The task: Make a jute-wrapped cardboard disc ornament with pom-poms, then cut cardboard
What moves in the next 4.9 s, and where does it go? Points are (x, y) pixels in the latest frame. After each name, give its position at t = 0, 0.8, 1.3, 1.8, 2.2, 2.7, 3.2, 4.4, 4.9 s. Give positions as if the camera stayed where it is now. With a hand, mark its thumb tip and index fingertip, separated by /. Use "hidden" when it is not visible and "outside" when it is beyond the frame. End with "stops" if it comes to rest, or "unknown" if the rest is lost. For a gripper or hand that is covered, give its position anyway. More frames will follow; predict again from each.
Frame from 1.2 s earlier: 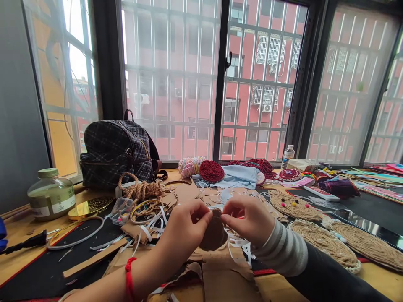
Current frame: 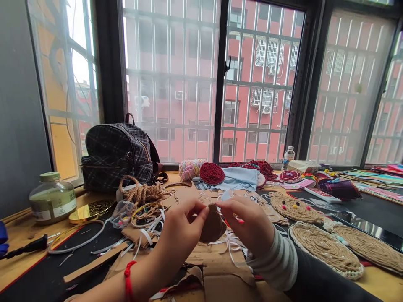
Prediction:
small jute-wrapped cardboard disc: (212, 225) (208, 220) (213, 215) (213, 217) (209, 214) (204, 214) (204, 215) (202, 215) (208, 219)
left hand: (208, 209)/(209, 216) (207, 204)/(206, 209) (210, 202)/(213, 203) (217, 208)/(215, 206) (214, 205)/(211, 207) (209, 201)/(205, 208) (214, 205)/(206, 207) (212, 204)/(203, 207) (212, 196)/(206, 211)
right hand: (224, 208)/(216, 208) (219, 215)/(210, 206) (222, 209)/(211, 201) (220, 211)/(210, 203) (223, 206)/(216, 205) (219, 209)/(211, 208) (221, 208)/(214, 210) (218, 211)/(217, 215) (220, 209)/(218, 217)

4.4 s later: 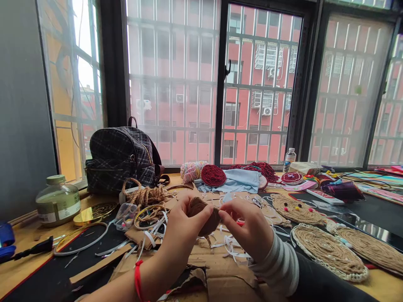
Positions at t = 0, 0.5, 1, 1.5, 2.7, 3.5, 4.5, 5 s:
small jute-wrapped cardboard disc: (205, 216) (210, 221) (211, 224) (213, 229) (212, 230) (214, 233) (210, 227) (207, 223)
left hand: (214, 206)/(205, 209) (214, 198)/(209, 213) (216, 212)/(214, 216) (219, 218)/(218, 223) (215, 215)/(214, 222) (217, 217)/(216, 223) (216, 221)/(217, 216) (211, 218)/(213, 212)
right hand: (221, 212)/(220, 217) (222, 211)/(221, 219) (222, 210)/(221, 214) (222, 211)/(221, 217) (223, 217)/(222, 222) (217, 222)/(220, 221) (215, 211)/(218, 216) (220, 216)/(216, 219)

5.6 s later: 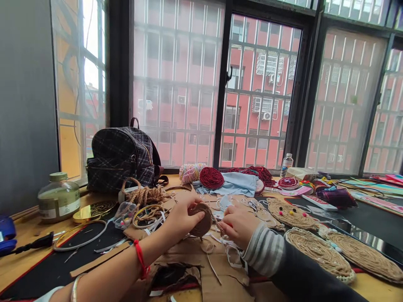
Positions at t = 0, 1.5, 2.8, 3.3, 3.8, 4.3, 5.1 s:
small jute-wrapped cardboard disc: (200, 219) (204, 214) (211, 200) (213, 202) (213, 207) (213, 211) (212, 215)
left hand: (203, 215)/(204, 207) (209, 207)/(206, 198) (218, 209)/(214, 209) (215, 214)/(211, 212) (215, 219)/(209, 217) (216, 226)/(211, 219) (211, 229)/(211, 222)
right hand: (221, 224)/(223, 231) (214, 219)/(205, 199) (218, 208)/(218, 201) (212, 213)/(212, 209) (223, 200)/(220, 198) (225, 202)/(221, 205) (225, 218)/(219, 207)

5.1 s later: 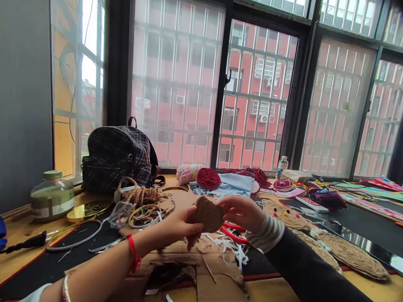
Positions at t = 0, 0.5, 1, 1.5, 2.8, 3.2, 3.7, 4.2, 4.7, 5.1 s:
small jute-wrapped cardboard disc: (208, 215) (207, 216) (208, 212) (210, 213) (209, 232) (209, 232) (208, 230) (207, 230) (203, 228) (201, 225)
left hand: (207, 228)/(207, 222) (206, 231)/(209, 226) (208, 225)/(205, 220) (212, 226)/(209, 221) (209, 222)/(205, 224) (206, 218)/(203, 224) (204, 216)/(202, 221) (203, 215)/(201, 220) (196, 212)/(195, 217) (207, 213)/(203, 222)
right hand: (221, 218)/(215, 207) (219, 222)/(216, 212) (224, 212)/(218, 210) (223, 204)/(228, 221) (209, 223)/(209, 223) (209, 225)/(209, 227) (210, 222)/(206, 224) (214, 218)/(208, 221) (212, 219)/(210, 222) (205, 222)/(205, 224)

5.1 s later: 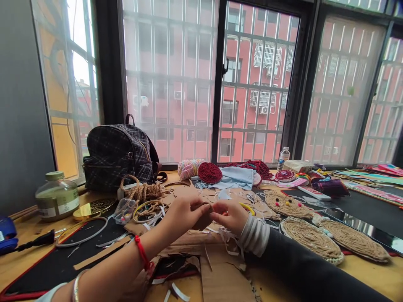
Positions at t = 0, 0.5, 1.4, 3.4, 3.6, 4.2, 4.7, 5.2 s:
small jute-wrapped cardboard disc: (203, 217) (206, 218) (191, 196) (189, 192) stops
red-handled scissors: hidden hidden (226, 202) hidden (220, 208) (222, 207) stops
left hand: (209, 206)/(205, 215) (208, 214)/(210, 203) (192, 190)/(191, 184) (190, 187)/(191, 184) (189, 187)/(190, 183) (190, 186)/(190, 183) (190, 186)/(190, 181) (190, 188)/(191, 184)
right hand: (208, 214)/(208, 216) (218, 205)/(215, 209) (231, 201)/(230, 197) unknown

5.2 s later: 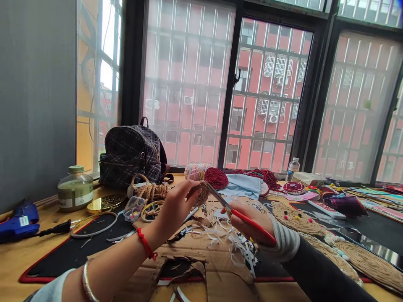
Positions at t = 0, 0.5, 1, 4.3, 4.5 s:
small jute-wrapped cardboard disc: (199, 194) (197, 196) (199, 196) (176, 194) (176, 195)
red-handled scissors: (234, 211) (234, 214) (236, 213) hidden (227, 219)
left hand: (199, 191)/(200, 188) (201, 193)/(203, 195) (200, 193)/(203, 193) (179, 192)/(181, 189) (179, 191)/(182, 187)

